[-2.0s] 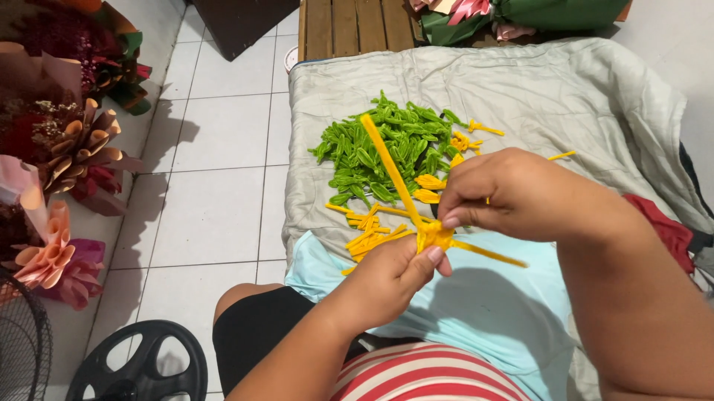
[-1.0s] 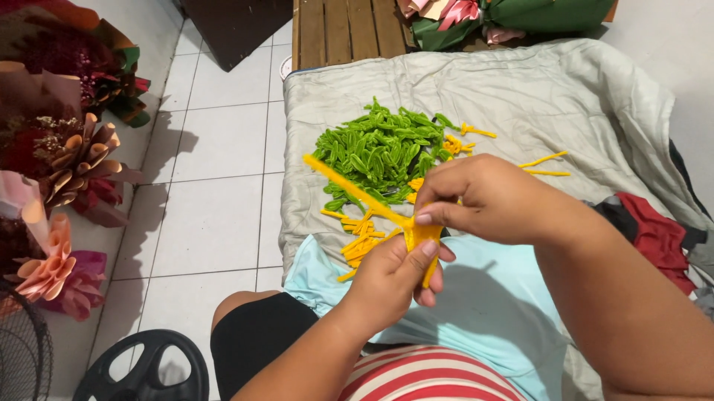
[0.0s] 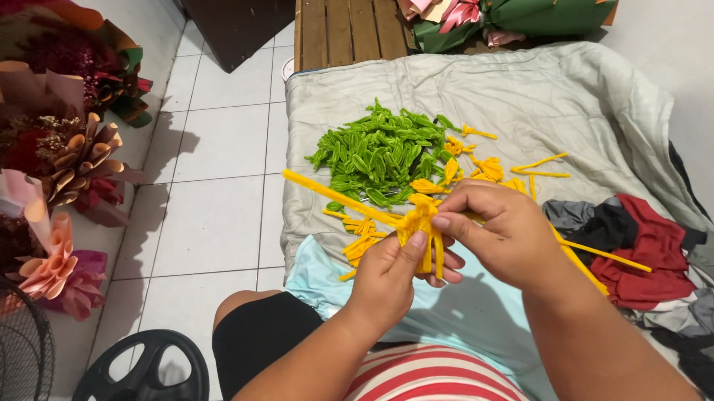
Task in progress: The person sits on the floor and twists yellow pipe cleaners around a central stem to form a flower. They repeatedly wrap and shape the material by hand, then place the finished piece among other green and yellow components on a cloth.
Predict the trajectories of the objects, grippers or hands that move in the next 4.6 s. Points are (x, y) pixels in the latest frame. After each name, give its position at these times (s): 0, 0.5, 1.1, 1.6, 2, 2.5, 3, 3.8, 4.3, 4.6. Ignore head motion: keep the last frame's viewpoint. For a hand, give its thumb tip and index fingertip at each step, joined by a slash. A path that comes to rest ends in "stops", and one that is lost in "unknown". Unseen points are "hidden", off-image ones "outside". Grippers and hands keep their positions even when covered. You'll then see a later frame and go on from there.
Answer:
yellow pipe cleaner flower piece: (421, 221) (416, 221) (413, 236) (414, 239) (419, 233) (419, 231) (417, 230) (421, 222) (431, 240) (435, 251)
left hand: (422, 233)/(452, 251) (423, 236)/(450, 257) (405, 224)/(406, 221) (407, 226)/(408, 227) (406, 225)/(411, 218) (398, 231)/(392, 222) (426, 249)/(419, 237) (434, 240)/(444, 247) (434, 255)/(455, 270) (419, 248)/(420, 268)
right hand: (438, 218)/(441, 225) (429, 219)/(433, 210) (422, 236)/(425, 222) (422, 236)/(421, 235) (436, 230)/(437, 217) (442, 229)/(451, 206) (438, 231)/(447, 211) (444, 223)/(441, 195) (441, 231)/(420, 225) (449, 232)/(433, 227)

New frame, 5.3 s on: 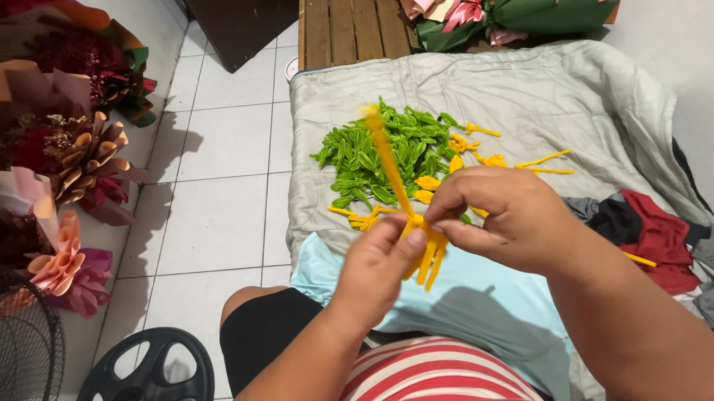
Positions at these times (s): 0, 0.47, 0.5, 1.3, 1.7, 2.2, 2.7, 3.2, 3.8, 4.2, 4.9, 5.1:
yellow pipe cleaner flower piece: (427, 234) (422, 227) (422, 226) (391, 209) (393, 205) (387, 210) (396, 210) (428, 197) (417, 207) (391, 210) (425, 216) (427, 216)
left hand: (419, 233)/(429, 229) (431, 242)/(446, 247) (432, 242)/(446, 250) (399, 210)/(413, 189) (403, 202)/(422, 190) (400, 210)/(423, 209) (417, 210)/(410, 204) (371, 198)/(375, 179) (409, 220)/(402, 219) (401, 209)/(419, 219) (407, 226)/(440, 222) (423, 233)/(438, 251)
right hand: (435, 222)/(430, 218) (439, 224)/(433, 203) (438, 225)/(435, 210) (416, 218)/(419, 223) (410, 221)/(405, 226) (408, 226)/(392, 234) (411, 237)/(404, 254) (437, 210)/(432, 236) (422, 220)/(416, 240) (401, 256)/(400, 240) (429, 190)/(431, 203) (433, 189)/(433, 199)

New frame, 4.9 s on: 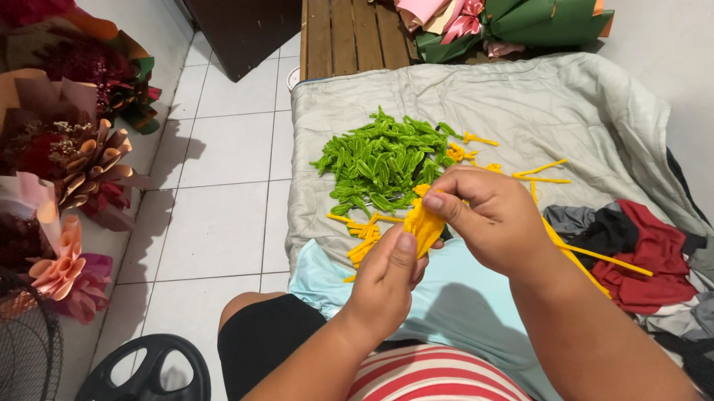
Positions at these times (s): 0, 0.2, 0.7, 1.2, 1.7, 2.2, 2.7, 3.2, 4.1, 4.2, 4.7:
yellow pipe cleaner flower piece: (424, 223) (426, 223) (420, 216) (421, 219) (435, 226) (428, 221) (413, 216) (386, 203) (409, 229) (413, 227) (417, 223)
left hand: (407, 232)/(439, 229) (422, 239)/(437, 257) (416, 234)/(434, 257) (423, 238)/(438, 259) (440, 246)/(455, 264) (431, 239)/(443, 260) (416, 229)/(439, 240) (396, 208)/(419, 203) (425, 241)/(423, 237) (424, 238)/(421, 230) (424, 235)/(424, 227)
right hand: (428, 197)/(431, 210) (432, 196)/(432, 206) (447, 222)/(447, 216) (436, 231)/(445, 230) (435, 199)/(437, 209) (441, 192)/(436, 188) (486, 144)/(439, 150) (412, 221)/(398, 233) (421, 228)/(417, 225) (424, 226)/(423, 226) (433, 224)/(431, 229)

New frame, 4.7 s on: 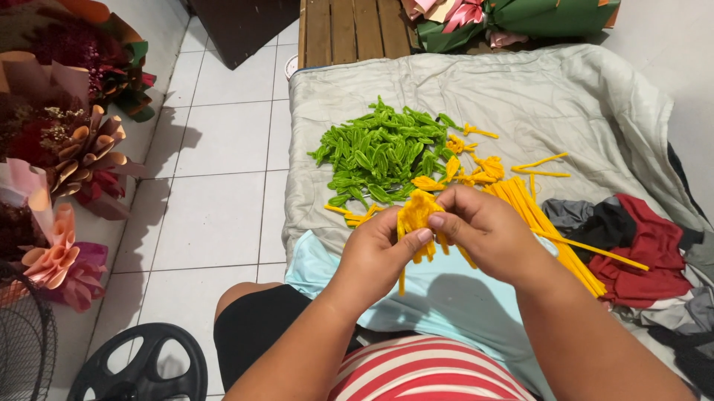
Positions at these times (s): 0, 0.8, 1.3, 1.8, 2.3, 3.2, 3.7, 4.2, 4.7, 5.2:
yellow pipe cleaner flower piece: (418, 216) (416, 217) (418, 217) (413, 210) (409, 211) (415, 210) (416, 209) (418, 208) (408, 216) (403, 221)
left hand: (425, 229)/(426, 221) (419, 229)/(417, 224) (418, 231)/(420, 237) (409, 225)/(403, 214) (413, 227)/(399, 208) (409, 216)/(410, 207) (406, 212)/(405, 200) (407, 215)/(408, 212) (410, 209)/(412, 199) (382, 195)/(399, 192)
right hand: (434, 217)/(433, 223) (431, 219)/(427, 225) (436, 220)/(430, 230) (416, 215)/(413, 228) (418, 215)/(413, 232) (421, 214)/(416, 235) (420, 214)/(413, 235) (422, 214)/(413, 233) (408, 219)/(409, 240) (420, 224)/(412, 240)

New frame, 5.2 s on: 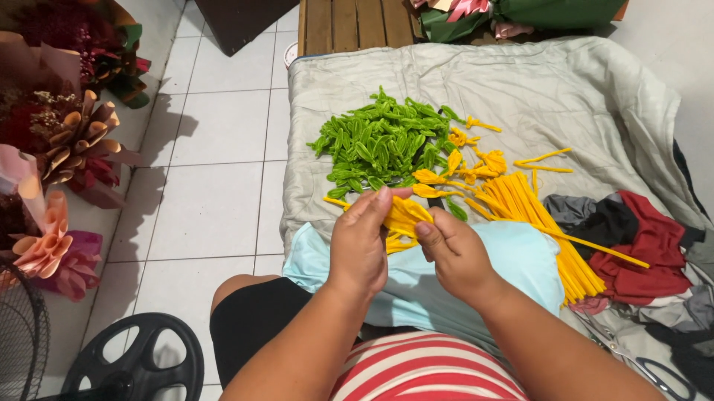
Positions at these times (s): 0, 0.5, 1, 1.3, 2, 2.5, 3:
yellow pipe cleaner flower piece: (406, 216) (415, 209) (400, 206) (402, 212) (412, 209) (419, 227) (425, 229)
left hand: (385, 189)/(403, 187) (433, 216)/(429, 222) (409, 202)/(413, 214) (426, 219)/(420, 223) (352, 185)/(380, 177) (410, 221)/(415, 215) (421, 227)/(424, 229)
right hand: (423, 219)/(415, 236) (431, 218)/(424, 245) (427, 219)/(414, 237) (423, 225)/(425, 252) (444, 220)/(449, 211) (447, 223)/(443, 213) (439, 229)/(434, 215)

